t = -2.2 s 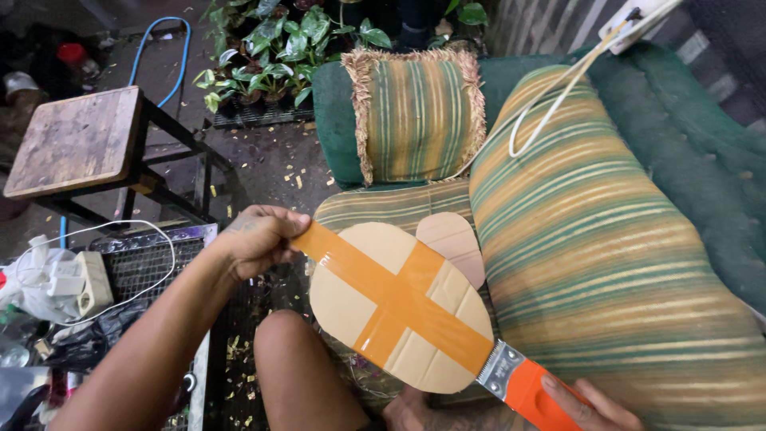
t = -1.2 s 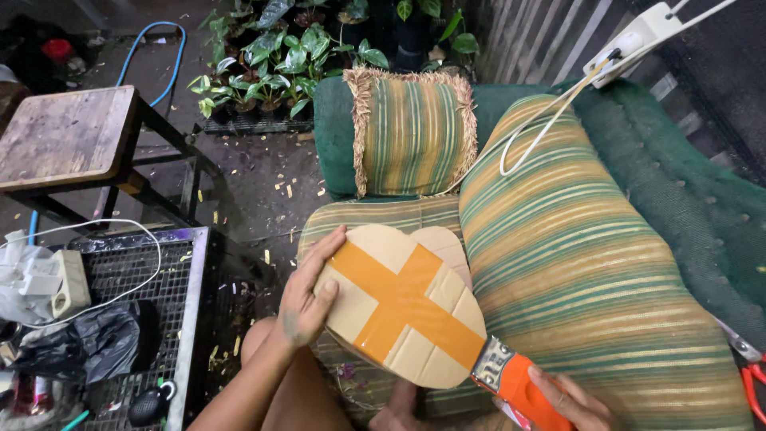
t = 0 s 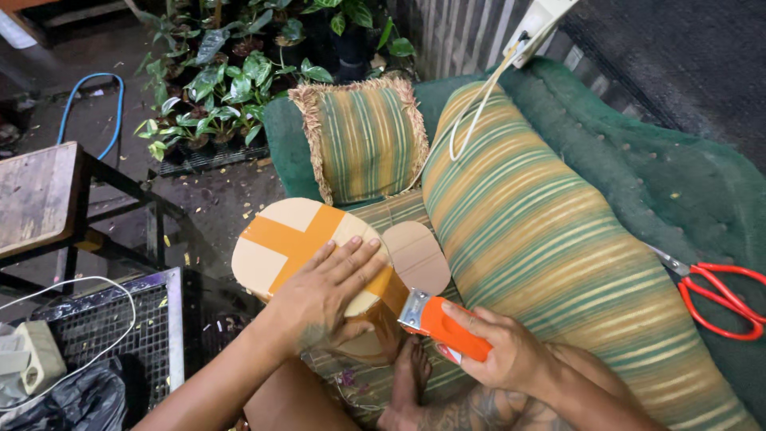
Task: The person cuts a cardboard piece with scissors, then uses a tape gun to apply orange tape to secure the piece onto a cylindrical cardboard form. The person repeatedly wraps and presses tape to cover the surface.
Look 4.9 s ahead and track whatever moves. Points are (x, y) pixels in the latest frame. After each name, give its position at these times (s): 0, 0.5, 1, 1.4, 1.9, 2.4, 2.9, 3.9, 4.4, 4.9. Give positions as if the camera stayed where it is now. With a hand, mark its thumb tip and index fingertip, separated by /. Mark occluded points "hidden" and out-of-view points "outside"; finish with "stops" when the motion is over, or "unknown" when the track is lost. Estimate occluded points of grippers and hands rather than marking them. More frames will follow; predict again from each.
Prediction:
oval cardboard cylinder with orange tape: (321, 269) (349, 279) (368, 293) (366, 290) (394, 286) (405, 284) stops
orange tape gun: (448, 327) (483, 348) (412, 190) (423, 201) (480, 248) (500, 267) (481, 395) (466, 423) (501, 376) (501, 373)
left hand: (369, 329)/(385, 264) (410, 331)/(427, 308) (445, 366)/(442, 325) (339, 314)/(297, 283) (345, 276)/(339, 231) (420, 378)/(370, 307) (409, 422)/(399, 365) (394, 407)/(403, 407) (343, 345)/(356, 350) (345, 340)/(358, 350)
right hand: (454, 352)/(444, 299) (498, 361)/(460, 325) (401, 213)/(430, 172) (407, 228)/(438, 186) (457, 272)/(501, 238) (490, 303)/(520, 250) (513, 426)/(508, 387) outside (529, 411)/(505, 363) (530, 399)/(501, 356)

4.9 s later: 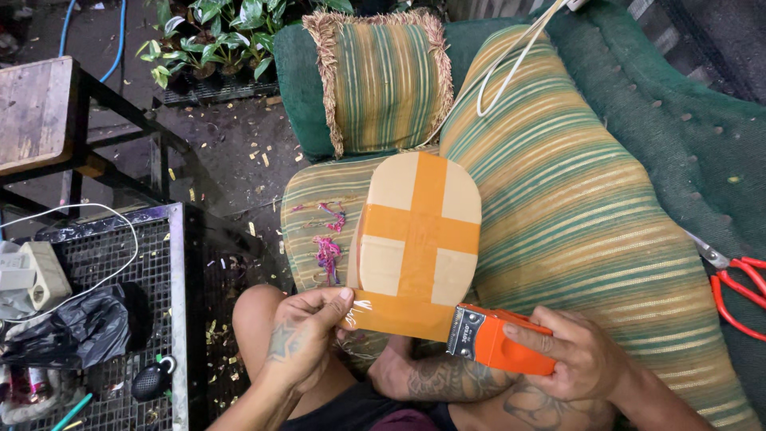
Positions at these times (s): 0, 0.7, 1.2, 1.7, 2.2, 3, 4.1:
oval cardboard cylinder with orange tape: (419, 243) (419, 243) (389, 217) (382, 215) (383, 211) (389, 216) (408, 233)
orange tape gun: (503, 341) (486, 318) (464, 295) (454, 285) (458, 288) (489, 262) (492, 374)
left hand: (346, 293)/(359, 304) (351, 274)/(339, 263) (374, 256)/(326, 222) (373, 291)/(312, 253) (400, 267)/(394, 244) (417, 269)/(396, 248) (425, 369)/(440, 359)
right hand: (528, 369)/(507, 326) (512, 340)/(488, 301) (491, 320)/(464, 279) (480, 304)/(450, 267) (484, 305)/(458, 277) (500, 290)/(483, 232) (518, 409)/(501, 395)

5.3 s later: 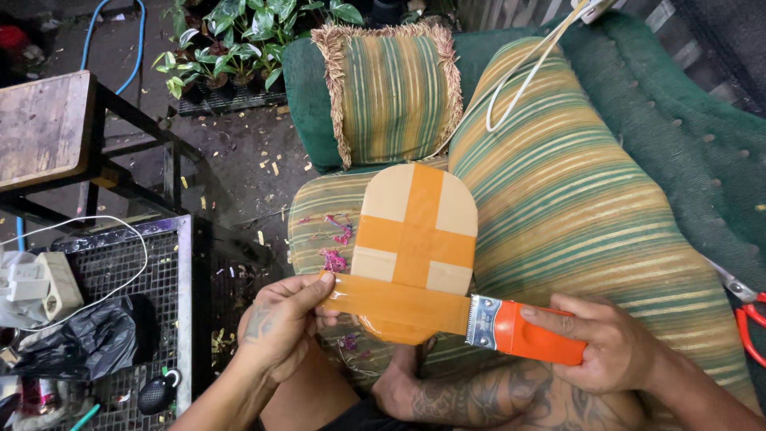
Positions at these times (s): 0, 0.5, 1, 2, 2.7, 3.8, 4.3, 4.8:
oval cardboard cylinder with orange tape: (414, 255) (414, 255) (409, 246) (367, 257) (363, 242) (367, 245) (406, 251) (406, 251)
orange tape gun: (527, 330) (519, 332) (506, 311) (469, 273) (474, 274) (463, 165) (522, 214) (493, 360)
left hand: (326, 276)/(336, 284) (336, 282)/(347, 287) (341, 271)/(321, 250) (415, 326)/(353, 248) (396, 281)/(397, 239) (412, 272)/(417, 231) (443, 321)/(450, 283) (421, 356)/(433, 322)
right hand: (558, 360)/(525, 309) (548, 362)/(519, 313) (529, 333)/(505, 293) (491, 297)/(469, 254) (500, 292)/(472, 259) (463, 197)/(428, 163) (530, 259)/(543, 178) (515, 389)/(505, 342)

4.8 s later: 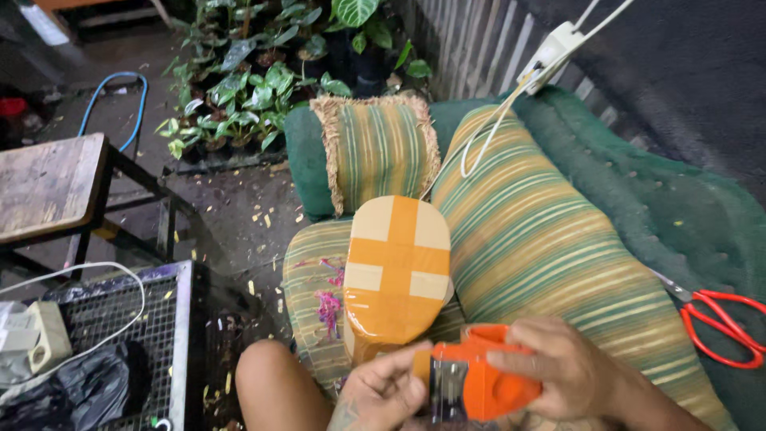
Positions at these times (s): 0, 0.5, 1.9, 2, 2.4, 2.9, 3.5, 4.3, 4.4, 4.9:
oval cardboard cylinder with orange tape: (396, 275) (396, 275) (396, 275) (396, 275) (396, 275) (405, 276) (383, 273) (372, 268) (371, 266) (366, 266)
orange tape gun: (482, 376) (466, 386) (515, 354) (514, 355) (509, 350) (497, 330) (466, 299) (449, 290) (448, 289) (469, 304)
left hand: (417, 383)/(426, 351) (389, 372)/(401, 370) (331, 312)/(341, 318) (333, 313)/(343, 319) (347, 319)/(351, 314) (364, 323)/(344, 278) (371, 341)/(310, 296) (408, 325)/(389, 264) (400, 323)/(399, 262) (389, 324)/(395, 268)
right hand: (505, 406)/(490, 353) (501, 427)/(479, 392) (548, 382)/(508, 335) (546, 384)/(508, 336) (540, 378)/(509, 333) (524, 352)/(496, 316) (484, 322)/(460, 282) (467, 310)/(443, 274) (466, 311)/(443, 274) (490, 325)/(459, 290)

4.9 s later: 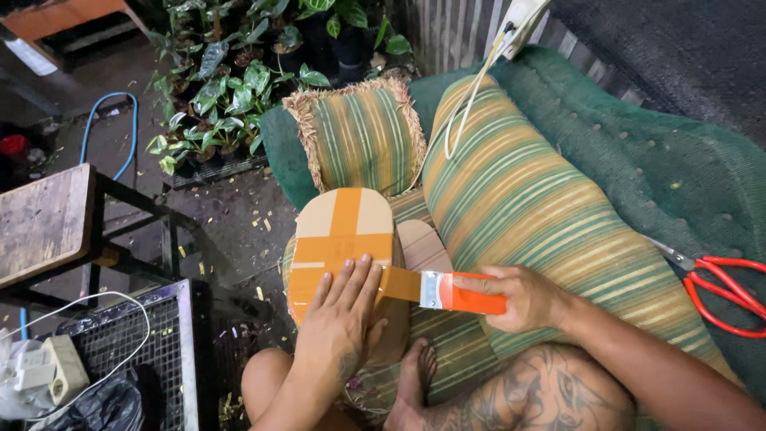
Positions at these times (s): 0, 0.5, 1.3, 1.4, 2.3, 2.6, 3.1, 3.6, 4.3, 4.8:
oval cardboard cylinder with orange tape: (346, 269) (354, 274) (384, 281) stops
orange tape gun: (463, 292) (471, 294) (511, 298) (505, 323) (484, 315) (507, 309) (501, 301) (501, 304) (489, 286) (482, 281)
left hand: (381, 323)/(379, 266) (406, 319)/(405, 276) (431, 345)/(427, 308) (417, 340)/(420, 308) (319, 301)/(330, 301) (309, 295)/(322, 296) (311, 296)/(321, 300) (325, 298)/(336, 300) (337, 301)/(326, 263) (332, 305)/(330, 262)
right hand: (488, 310)/(449, 279) (487, 300)/(471, 287) (542, 317)/(500, 275) (540, 337)/(504, 301) (530, 345)/(487, 307) (553, 340)/(505, 300) (545, 331)/(495, 294) (545, 334)/(498, 297) (520, 308)/(487, 271) (493, 305)/(475, 263)

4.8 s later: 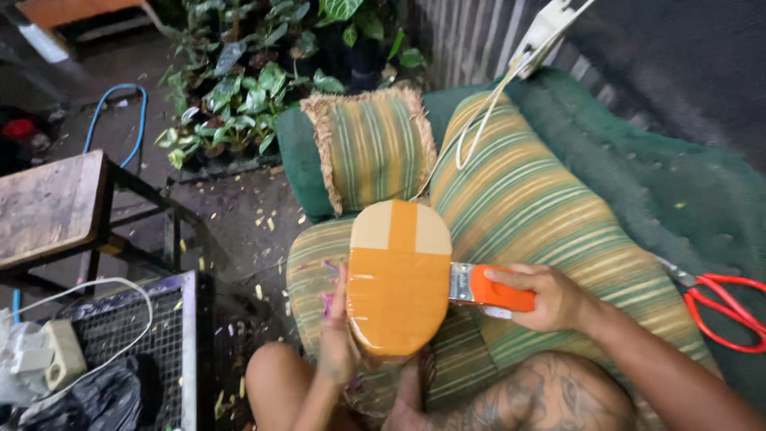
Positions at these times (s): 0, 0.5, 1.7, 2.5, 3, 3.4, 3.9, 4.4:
oval cardboard cylinder with orange tape: (399, 281) (378, 269) (360, 273) (350, 291) (357, 285) (358, 277) (356, 290) (398, 319)
orange tape gun: (492, 287) (471, 274) (500, 300) (457, 373) stops
left hand: (344, 303)/(341, 261) (425, 326)/(416, 249) (391, 298)/(401, 251) (395, 331)/(410, 300) (384, 328)/(353, 305) (352, 315)/(298, 301) (280, 229)/(311, 201) (377, 235)/(398, 224)
right hand: (497, 313)/(483, 271) (466, 303)/(453, 256) (503, 304)/(478, 294) (411, 259)/(419, 229) (406, 248)/(405, 211) (406, 182)/(387, 186) (432, 338)/(434, 315) (388, 310)/(443, 221)

